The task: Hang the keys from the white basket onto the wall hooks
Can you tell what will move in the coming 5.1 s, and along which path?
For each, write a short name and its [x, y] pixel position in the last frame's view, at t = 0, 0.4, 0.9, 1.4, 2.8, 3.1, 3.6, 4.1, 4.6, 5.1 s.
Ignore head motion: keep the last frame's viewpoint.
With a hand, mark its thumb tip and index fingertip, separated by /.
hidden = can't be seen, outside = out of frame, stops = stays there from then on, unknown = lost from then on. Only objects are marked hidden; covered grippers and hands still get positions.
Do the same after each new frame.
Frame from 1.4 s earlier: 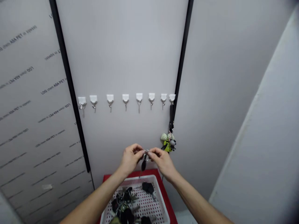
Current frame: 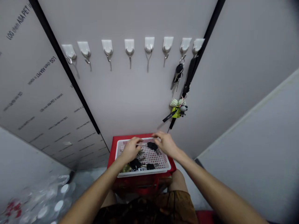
wide bunch of black and silver keys: [152, 146] [150, 145] [149, 148] [147, 136] [164, 72] stops
small bunch of black-headed keys: hidden hidden hidden hidden [135, 149] [135, 149] [135, 147] [135, 148] [136, 147] [150, 141]
left hand: [141, 145]/[144, 141] [141, 151]/[143, 148] [141, 151]/[143, 149] [151, 137]/[152, 133] [140, 117]/[141, 114] [131, 151]/[134, 146] [132, 153]/[135, 143] [132, 151]/[134, 143] [133, 145]/[133, 144] unknown
right hand: [155, 137]/[152, 136] [152, 144]/[152, 144] [149, 144]/[150, 146] [151, 132]/[151, 135] [157, 107]/[153, 105] [142, 148]/[136, 143] [138, 150]/[138, 150] [139, 149]/[140, 149] [141, 151]/[136, 148] [154, 146]/[153, 145]

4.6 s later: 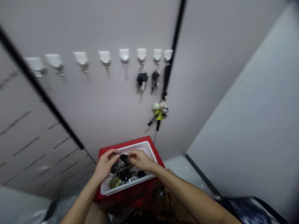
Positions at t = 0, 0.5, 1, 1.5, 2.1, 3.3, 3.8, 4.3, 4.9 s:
small bunch of black-headed keys: [124, 158] [138, 149] [137, 141] [131, 115] [126, 63] [127, 79] stops
key ring with brass charms: [115, 182] [115, 182] [115, 182] [115, 182] [115, 182] [115, 182] [115, 182] [118, 169] [121, 162]
right hand: [130, 160]/[125, 158] [141, 154]/[140, 152] [139, 137]/[140, 138] [133, 108]/[135, 113] [126, 47]/[125, 54] [128, 162]/[125, 163] [119, 167]/[118, 167] [123, 162]/[120, 163] [124, 152]/[123, 151]

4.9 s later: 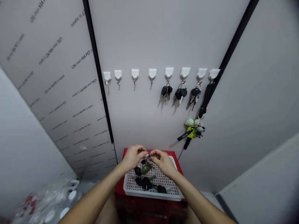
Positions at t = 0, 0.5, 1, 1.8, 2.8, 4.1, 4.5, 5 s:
key ring with brass charms: [145, 166] [150, 140] [152, 97] [151, 100] stops
black keys with silver clip: [147, 184] [147, 184] [147, 184] [147, 184] [148, 168] [148, 163] [144, 152] [133, 98]
left hand: [146, 153]/[147, 156] [153, 123]/[153, 126] [150, 79]/[151, 78] [146, 126]/[148, 124] [143, 167]/[145, 167] [145, 159]/[144, 156] [144, 146]/[144, 139] [134, 88]/[134, 91]
right hand: [150, 158]/[149, 156] [152, 130]/[153, 135] [155, 80]/[152, 82] [154, 121]/[152, 111] [153, 169]/[151, 170] [153, 163]/[151, 156] [145, 148]/[143, 150] [135, 92]/[135, 95]

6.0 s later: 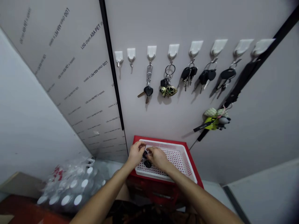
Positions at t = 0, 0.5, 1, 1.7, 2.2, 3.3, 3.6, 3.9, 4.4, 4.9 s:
keys with two black fobs: [146, 159] [150, 159] [147, 133] [130, 71] [131, 79] stops
small black key set: [172, 174] [172, 174] [172, 174] [172, 174] [172, 174] [157, 147] [152, 133] [141, 111] [109, 59] [110, 68]
left hand: [144, 148]/[146, 146] [145, 152]/[150, 150] [151, 135]/[153, 130] [131, 69]/[131, 77] [131, 97]/[132, 101] [157, 152]/[159, 148] [149, 134]/[150, 132] [136, 111]/[139, 108] [114, 62]/[116, 65] [115, 71]/[115, 74]
right hand: [148, 156]/[146, 152] [152, 158]/[152, 160] [149, 128]/[149, 131] [132, 60]/[128, 60] [144, 92]/[139, 88] [158, 148]/[158, 149] [152, 135]/[151, 133] [138, 112]/[136, 109] [115, 68]/[115, 62] [117, 77]/[117, 72]

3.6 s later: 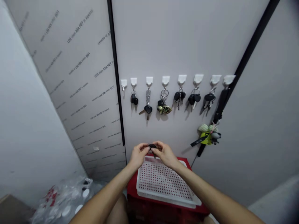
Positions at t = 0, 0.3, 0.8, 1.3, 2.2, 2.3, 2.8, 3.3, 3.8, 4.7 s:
keys with two black fobs: [134, 100] [134, 100] [134, 100] [134, 100] [134, 100] [134, 100] [134, 100] [134, 99] [129, 82] [141, 121]
small black key set: [152, 147] [141, 127] [117, 88] [118, 94] [126, 95] [126, 95] [126, 95] [122, 94] [125, 72] hidden
left hand: [149, 149]/[150, 147] [138, 127]/[140, 124] [121, 89]/[122, 90] [121, 94]/[121, 96] [168, 105]/[150, 78] [175, 104]/[156, 75] [154, 110]/[144, 92] [133, 102]/[130, 96] [125, 77]/[127, 76] [141, 121]/[143, 119]
right hand: [152, 150]/[151, 148] [140, 129]/[138, 125] [122, 94]/[122, 89] [123, 99]/[123, 95] [190, 105]/[208, 74] [192, 105]/[210, 73] [172, 110]/[173, 93] [147, 109]/[147, 102] [149, 100]/[145, 101] [150, 99]/[151, 95]

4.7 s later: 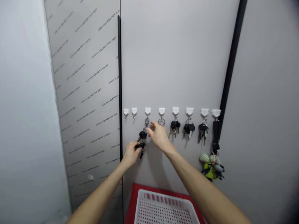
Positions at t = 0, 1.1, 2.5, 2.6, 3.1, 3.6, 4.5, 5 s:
small bunch of black-headed keys: [175, 126] [175, 126] [175, 126] [175, 126] [175, 126] [174, 124] [177, 117] [171, 128]
key ring with brass charms: [162, 124] [162, 124] [162, 124] [162, 124] [162, 124] [167, 133] [162, 119] [161, 123]
black keys with silver clip: [144, 132] [150, 118] [150, 138] [160, 159] [194, 215] stops
keys with two black fobs: [140, 147] [143, 140] [149, 163] [151, 178] [160, 219] [164, 222] stops
left hand: [140, 148]/[142, 145] [142, 142]/[144, 140] [147, 164]/[150, 163] [148, 178]/[152, 178] [151, 202]/[157, 195] [166, 131]/[163, 129] [161, 107]/[161, 109] [159, 111]/[161, 111]
right hand: [148, 128]/[149, 123] [150, 110]/[149, 109] [149, 129]/[146, 131] [156, 149]/[152, 150] [173, 187]/[168, 187] [175, 124]/[177, 120] [181, 110]/[181, 113] [173, 122]/[169, 119]

